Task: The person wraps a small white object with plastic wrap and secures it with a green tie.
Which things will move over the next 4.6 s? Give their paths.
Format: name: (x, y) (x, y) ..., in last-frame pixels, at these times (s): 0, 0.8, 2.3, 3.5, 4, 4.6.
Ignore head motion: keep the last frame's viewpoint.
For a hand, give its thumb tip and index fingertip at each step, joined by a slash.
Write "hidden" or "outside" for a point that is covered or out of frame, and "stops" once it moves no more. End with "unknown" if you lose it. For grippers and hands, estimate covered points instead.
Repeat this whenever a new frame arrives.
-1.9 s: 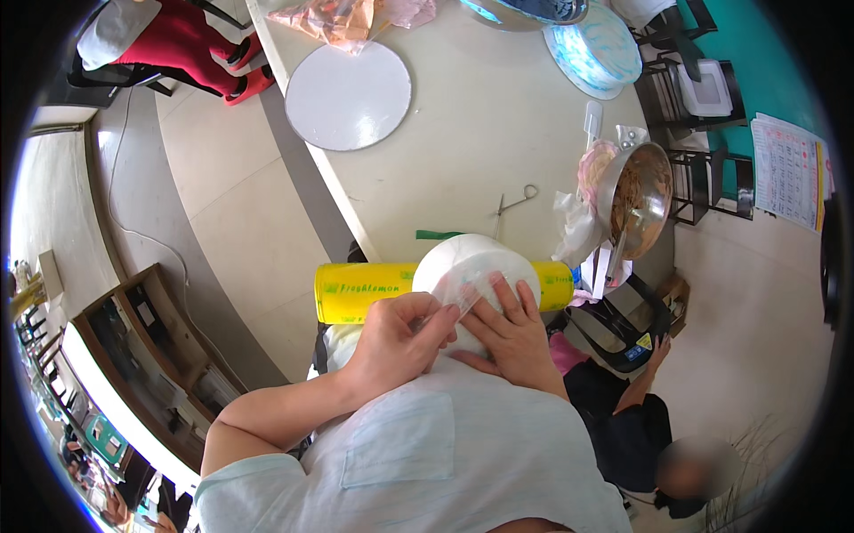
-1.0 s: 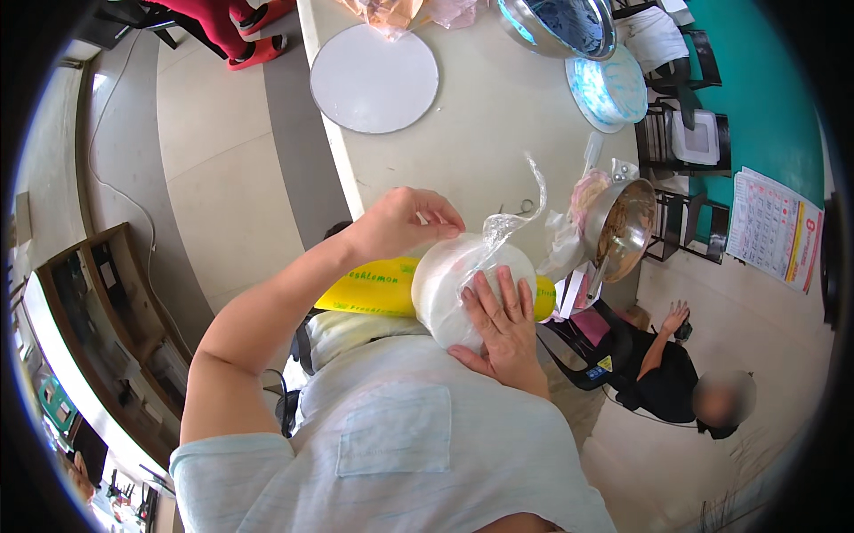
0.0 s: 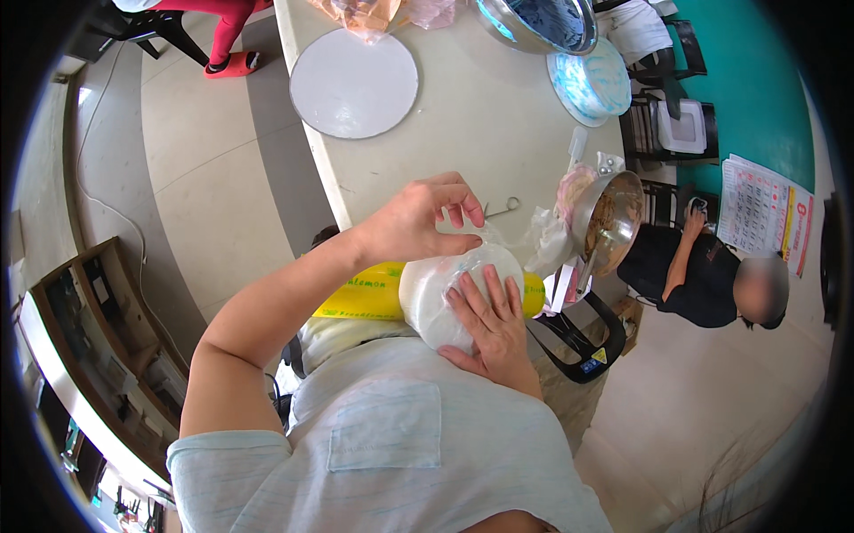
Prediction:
white foam cake dummy in plastic wrap: (460, 294) (464, 292) (466, 283) stops
left hand: (469, 244)/(474, 225) (467, 234)/(471, 231) (484, 227)/(492, 215) (508, 188)/(485, 211) (495, 180)/(487, 189) (478, 227)/(503, 204)

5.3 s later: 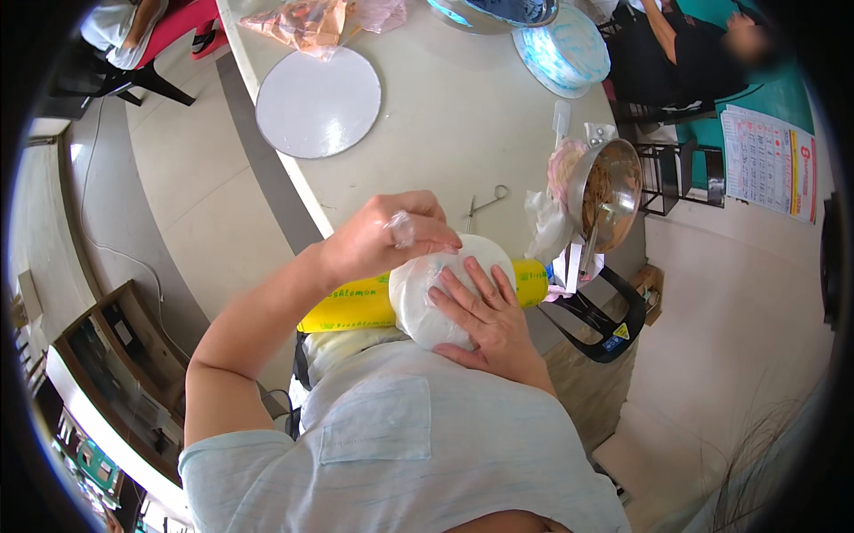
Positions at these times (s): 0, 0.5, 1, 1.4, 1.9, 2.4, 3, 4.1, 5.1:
white foam cake dummy in plastic wrap: (451, 292) (457, 288) (454, 285) (452, 284) (454, 289) (457, 300) (451, 302) (447, 309) (454, 323)
left hand: (437, 251)/(454, 245) (412, 302)/(444, 280) (428, 328)/(458, 294) (435, 325)/(462, 296) (430, 297)/(446, 280) (427, 301)/(449, 297) (373, 287)/(388, 276) (429, 293)/(465, 227) (469, 260)/(445, 240)

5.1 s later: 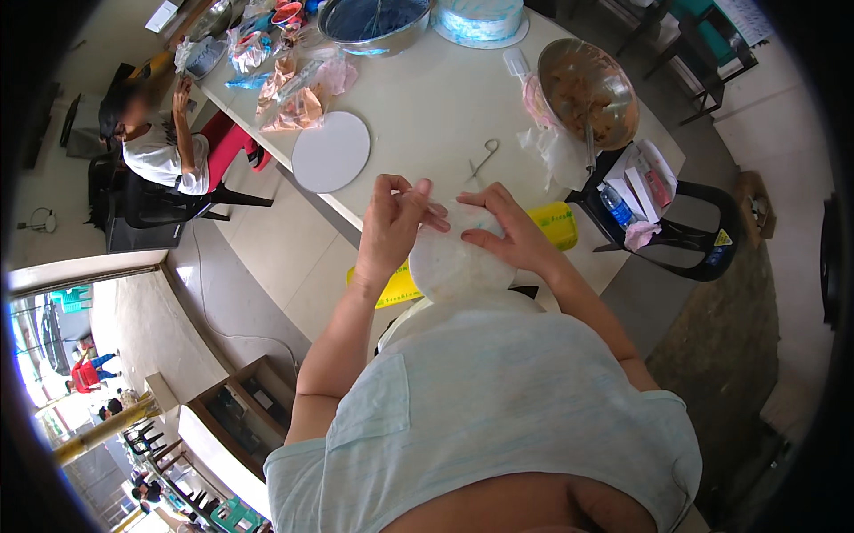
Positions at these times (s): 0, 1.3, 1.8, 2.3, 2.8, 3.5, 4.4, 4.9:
white foam cake dummy in plastic wrap: (462, 255) (464, 252) (463, 247) (458, 238) stops
left hand: (431, 191)/(417, 188) (447, 249)/(468, 238) (445, 281)/(459, 260) (453, 262)/(448, 232) (434, 226)/(426, 218) (421, 226)/(415, 231) (435, 218)/(426, 199) (430, 209)/(426, 205)
right hand: (465, 238)/(463, 201) (469, 227)/(461, 199) (470, 232)/(462, 197) (463, 272)/(460, 200) (463, 273)/(460, 200) (465, 271)/(461, 200) (467, 259)/(464, 178) (468, 207)/(451, 169)

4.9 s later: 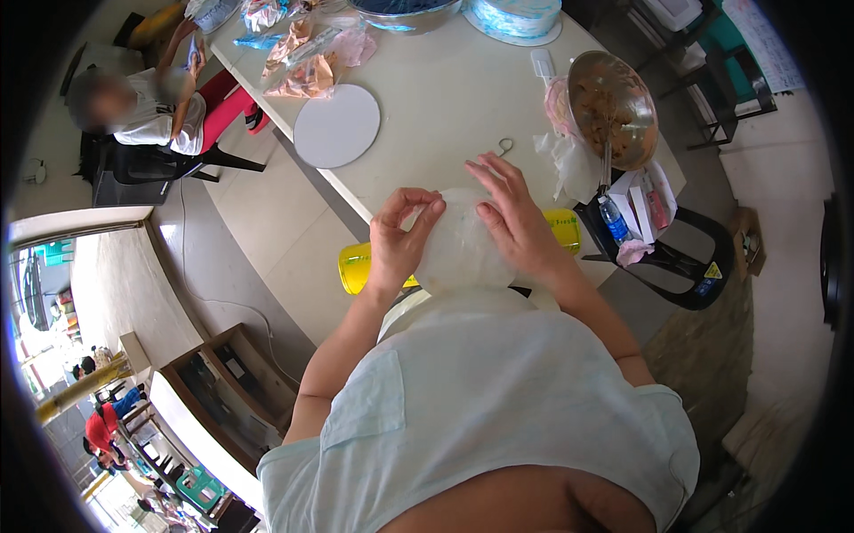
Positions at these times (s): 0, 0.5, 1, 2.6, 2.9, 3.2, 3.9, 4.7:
white foam cake dummy in plastic wrap: (463, 243) (443, 258) (460, 239) (423, 188) (421, 170) (431, 169) (439, 173) (418, 180)
left hand: (438, 205)/(433, 200) (441, 200)/(437, 198) (435, 171)/(439, 173) (384, 242)/(370, 148) (395, 215)/(383, 147) (404, 214)/(401, 144) (404, 215)/(412, 154) (393, 223)/(383, 154)
right hand: (480, 210)/(468, 169) (442, 234)/(442, 177) (445, 292)/(432, 229) (501, 180)/(497, 159) (488, 138)/(477, 132) (466, 139)/(458, 115) (460, 126)/(460, 127) (474, 141)/(465, 132)

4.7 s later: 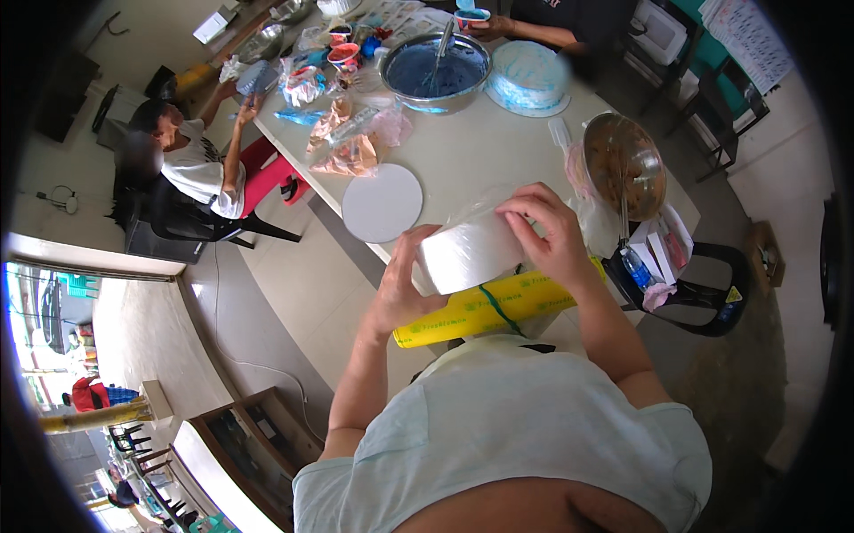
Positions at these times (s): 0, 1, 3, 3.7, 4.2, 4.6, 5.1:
white foam cake dummy in plastic wrap: (470, 251) (456, 207) (431, 238) (461, 206) stops
small metal scissors: hidden hidden (400, 345) (573, 252) (527, 222) (527, 223) hidden
green ribbon tie: (494, 302) (494, 302) (397, 387) (540, 290) (532, 286) (516, 268) (516, 268)
left hand: (444, 290)/(435, 228) (450, 234)/(459, 200) outside/(168, 530) (495, 237)/(496, 213) (478, 223)/(476, 215) (485, 217)/(486, 214) (487, 216)/(484, 209)
right hand: (513, 214)/(505, 207) (534, 215)/(535, 203) (401, 370)/(388, 357) (579, 272)/(562, 247) (533, 237)/(529, 221) (536, 244)/(531, 230) (490, 213)/(494, 205)

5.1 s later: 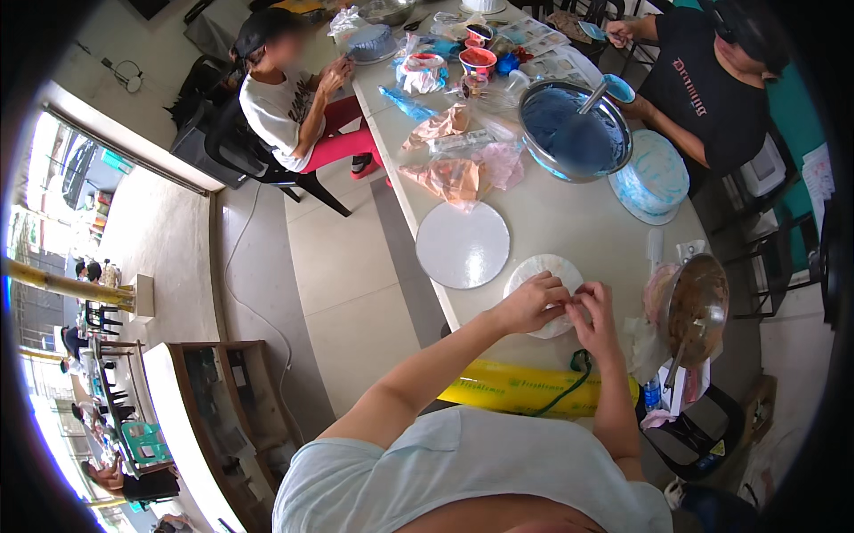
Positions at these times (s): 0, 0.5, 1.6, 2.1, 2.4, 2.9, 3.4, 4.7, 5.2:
left hand: (563, 311)/(564, 304) (559, 314)/(559, 304) (557, 310)/(557, 305) (553, 313)/(554, 302) (553, 311)/(553, 302) (550, 296)/(552, 289) (543, 289)/(542, 285) (545, 322)/(556, 306) (548, 325)/(555, 296)
right hand: (567, 308)/(573, 302) (566, 315)/(575, 313) (566, 309)/(573, 306) (566, 306)/(571, 304) (569, 304)/(574, 302) (566, 294)/(572, 289) (553, 287)/(560, 284) (551, 282)/(556, 277) (561, 287)/(566, 286)

